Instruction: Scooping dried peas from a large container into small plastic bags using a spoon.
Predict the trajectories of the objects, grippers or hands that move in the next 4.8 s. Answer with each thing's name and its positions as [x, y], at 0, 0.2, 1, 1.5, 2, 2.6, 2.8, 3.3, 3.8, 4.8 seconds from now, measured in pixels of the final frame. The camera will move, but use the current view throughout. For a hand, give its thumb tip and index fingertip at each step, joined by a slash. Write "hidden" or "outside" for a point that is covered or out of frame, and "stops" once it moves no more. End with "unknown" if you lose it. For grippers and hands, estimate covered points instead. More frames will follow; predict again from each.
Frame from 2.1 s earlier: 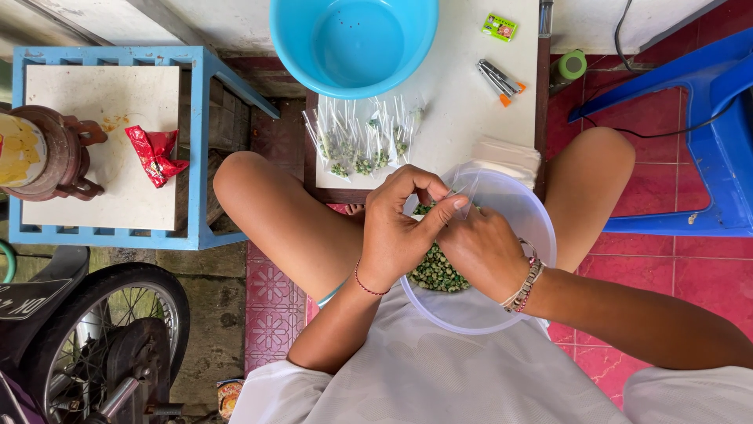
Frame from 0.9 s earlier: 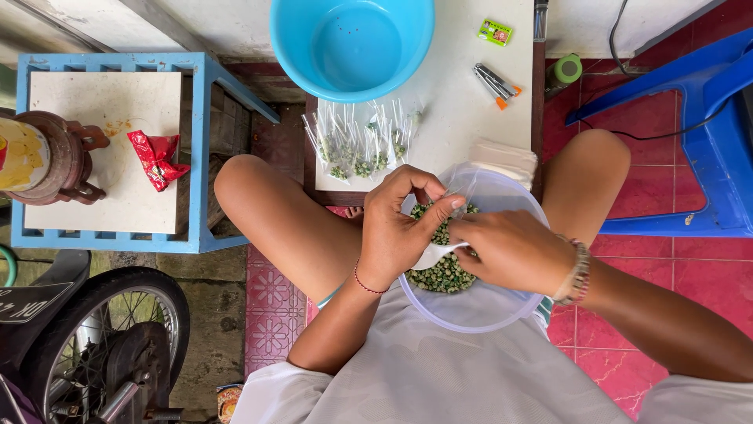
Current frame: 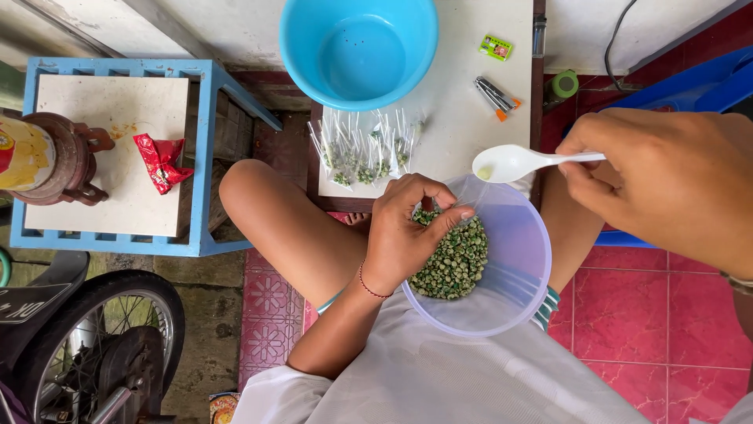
white plastic spoon: [524, 161] [519, 162] [492, 249] [489, 249] [487, 251] [486, 247] stops
small clear plastic bag: [462, 199] [461, 198] [395, 158] [403, 148] [412, 132] [420, 125] [421, 129] [420, 139] stops
small clear plastic bag: hidden hidden hidden hidden hidden hidden hidden hidden [492, 161] [476, 107]
left hand: [471, 210]/[449, 210] [469, 208]/[447, 209] [361, 156]/[372, 152] [334, 154]/[329, 149] [416, 144]/[407, 145] [430, 135]/[414, 145] [437, 138]/[412, 149] [390, 138]/[382, 113] [486, 167]/[494, 160] [462, 103]/[472, 102]
right hand: [575, 163]/[571, 157] [574, 156]/[575, 162] [525, 254]/[529, 257] [517, 258]/[513, 256] stops

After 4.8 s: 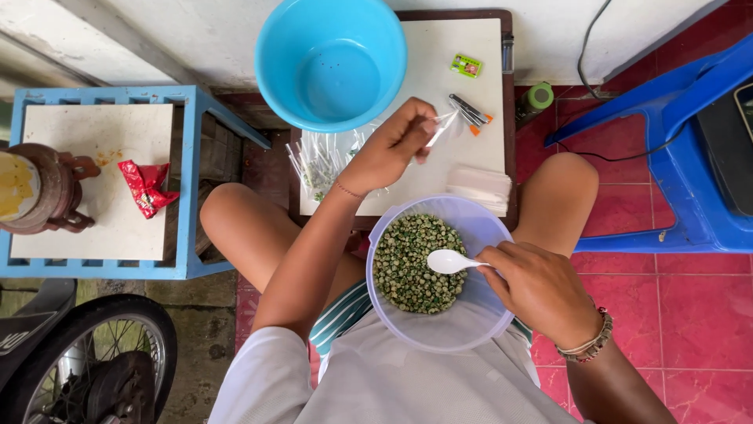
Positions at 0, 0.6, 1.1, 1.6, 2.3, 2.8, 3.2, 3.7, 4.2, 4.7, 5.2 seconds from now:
white plastic spoon: [455, 261] [459, 267] [411, 245] [408, 235] [407, 245] [415, 257] [421, 254] [408, 246] [403, 246] [403, 251] hidden
small clear plastic bag: [441, 127] [405, 164] [406, 177] [390, 208] [402, 224] stops
left hand: [427, 125]/[437, 123] [387, 163]/[391, 155] [388, 184]/[387, 182] [383, 213]/[361, 186] [386, 225]/[381, 217] [379, 222]/[378, 220] [380, 222]/[376, 222] [381, 224]/[377, 222] [382, 225]/[379, 223] stops
right hand: [488, 269]/[484, 265] [493, 271]/[486, 269] [444, 243]/[433, 244] [449, 241]/[432, 233] [436, 249]/[420, 243] [459, 256]/[439, 250] [465, 251]/[450, 250] [436, 242]/[428, 247] [427, 244]/[421, 250] [421, 244]/[412, 246] [419, 233]/[410, 236]

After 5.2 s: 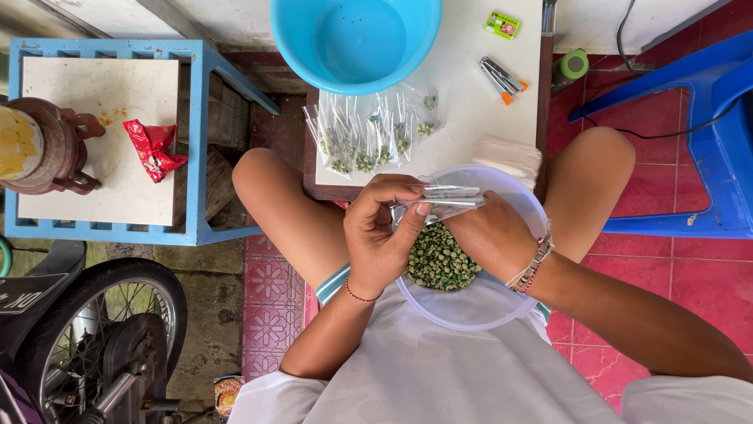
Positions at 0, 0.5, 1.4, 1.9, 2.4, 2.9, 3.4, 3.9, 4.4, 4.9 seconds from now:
white plastic spoon: hidden hidden hidden [509, 223] [521, 178] [489, 158] [474, 159] [464, 160] [460, 213] [423, 213]
small clear plastic bag: [442, 200] [445, 202] [445, 203] [437, 200] [436, 194] [416, 177] [415, 177] stops
left hand: [424, 201]/[416, 194] [428, 203]/[418, 199] [430, 203]/[420, 198] [422, 201]/[413, 194] [421, 197]/[412, 188] [402, 182]/[394, 169] [407, 182]/[399, 170] [406, 184]/[394, 169] [388, 181]/[375, 165] [396, 181]/[378, 167]
right hand: [449, 208]/[439, 210] [450, 214]/[438, 214] [455, 219]/[430, 211] [590, 237]/[544, 225] [605, 185]/[564, 182] [576, 186]/[539, 169] [575, 187]/[526, 169] [548, 171]/[505, 155] [521, 216]/[485, 208] [458, 217]/[454, 217]

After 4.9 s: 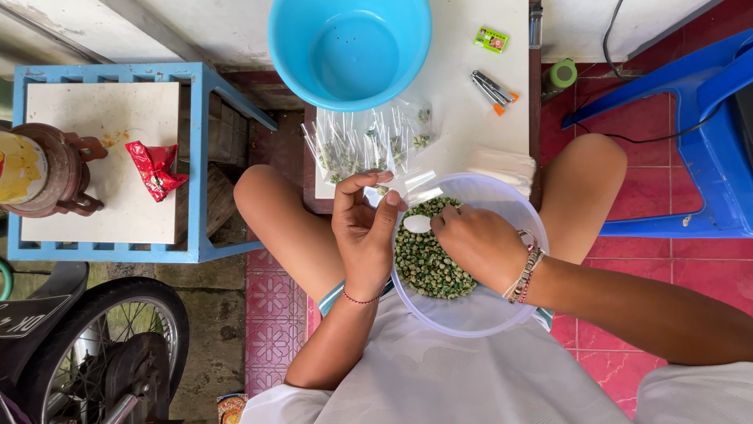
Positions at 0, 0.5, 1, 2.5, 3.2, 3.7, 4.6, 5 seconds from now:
white plastic spoon: [421, 224] [418, 230] [418, 232] [497, 167] [452, 169] [477, 210] [442, 222] [449, 229]
left hand: [393, 194]/[376, 181] [395, 195]/[382, 184] [397, 195]/[385, 184] [398, 208]/[389, 183] [411, 207]/[380, 174] [393, 196]/[365, 174] stops
right hand: [455, 226]/[451, 226] [450, 231]/[445, 230] [453, 236]/[443, 234] [568, 170]/[530, 159] [542, 182]/[507, 176] [528, 220]/[505, 204] [473, 221]/[464, 218] [479, 223]/[474, 224]

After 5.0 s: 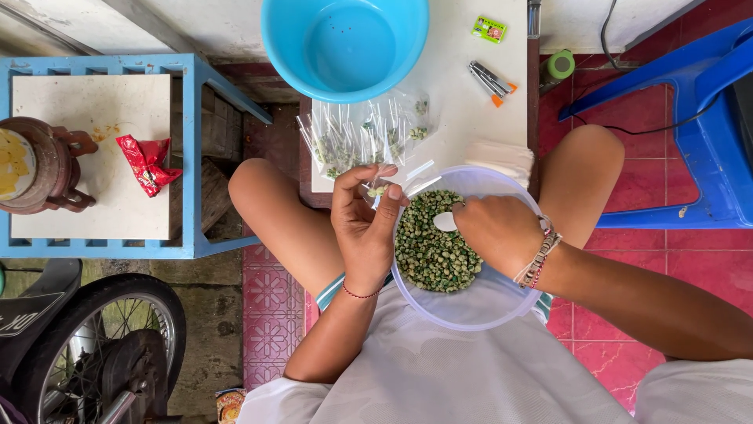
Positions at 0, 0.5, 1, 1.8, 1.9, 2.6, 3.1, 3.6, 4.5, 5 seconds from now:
white plastic spoon: [447, 221] [451, 233] [446, 238] [466, 258] [466, 256] [463, 268] [444, 250] stops
left hand: [395, 187]/[376, 170] [401, 190]/[383, 178] [398, 187]/[386, 176] [403, 189]/[391, 179] stops
right hand: [477, 215]/[472, 216] [478, 222]/[472, 226] [475, 223]/[469, 230] [482, 241]/[497, 258] [485, 239]/[496, 257] [483, 252]/[504, 259] [464, 238]/[483, 246] [472, 237]/[474, 241] [469, 226]/[466, 236] [478, 228]/[460, 229]

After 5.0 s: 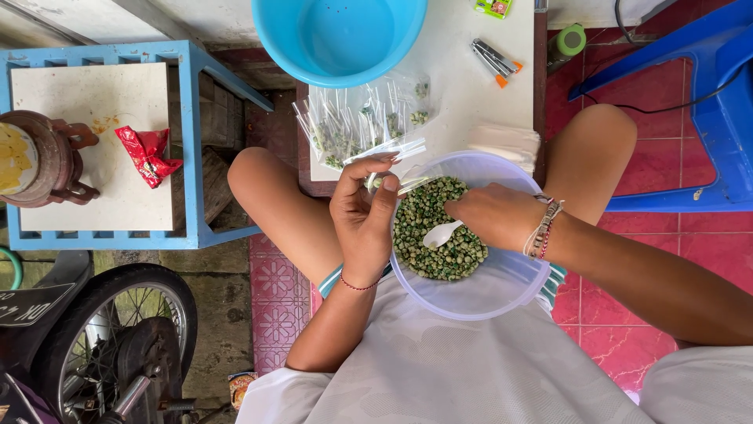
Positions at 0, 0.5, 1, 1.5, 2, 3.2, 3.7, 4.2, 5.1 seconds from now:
white plastic spoon: [444, 233] [443, 238] [487, 156] [458, 134] [449, 135] [432, 219] [433, 222] [435, 217] [485, 117]
left hand: [390, 178]/[387, 168] [384, 178]/[385, 166] [390, 180]/[373, 154] [390, 178]/[368, 153] [390, 176]/[362, 147] [383, 177]/[349, 145] stops
right hand: [480, 215]/[462, 217] [478, 221]/[470, 228] [548, 155]/[531, 156] [516, 132]/[534, 142] [505, 134]/[516, 138] [464, 208]/[454, 207] [465, 206]/[455, 204] [470, 206]/[456, 199] [533, 114]/[531, 108]

